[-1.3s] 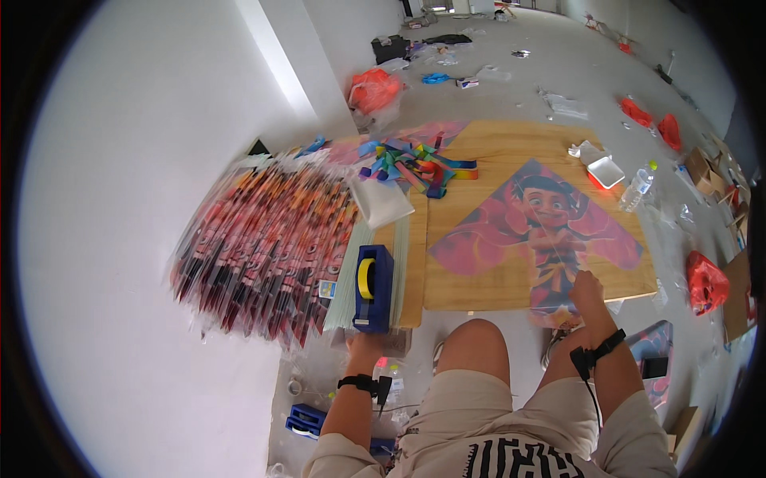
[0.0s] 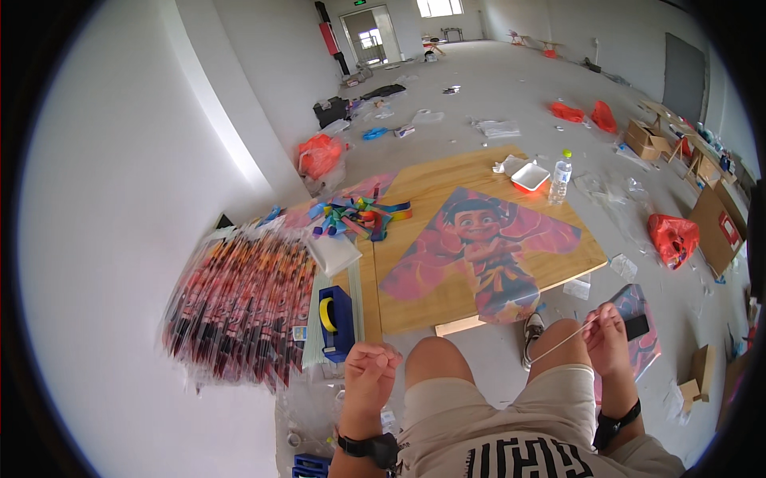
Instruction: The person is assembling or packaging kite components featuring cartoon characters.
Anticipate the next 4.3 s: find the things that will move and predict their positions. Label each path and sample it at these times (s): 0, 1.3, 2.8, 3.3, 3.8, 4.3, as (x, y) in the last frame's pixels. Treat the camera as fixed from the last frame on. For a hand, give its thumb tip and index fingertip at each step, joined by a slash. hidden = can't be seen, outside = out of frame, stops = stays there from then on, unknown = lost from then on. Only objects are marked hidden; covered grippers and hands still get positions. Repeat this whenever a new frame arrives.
thin white kite rod: (497, 372) (490, 350) (491, 362) (473, 323) (486, 265) (484, 249)
left hand: (382, 359)/(377, 351) (363, 364)/(363, 357) unknown
right hand: (605, 312)/(601, 315) (629, 307)/(625, 310) (634, 317)/(630, 317) (574, 344)/(580, 341) (515, 320)/(520, 320) (504, 290)/(505, 279)

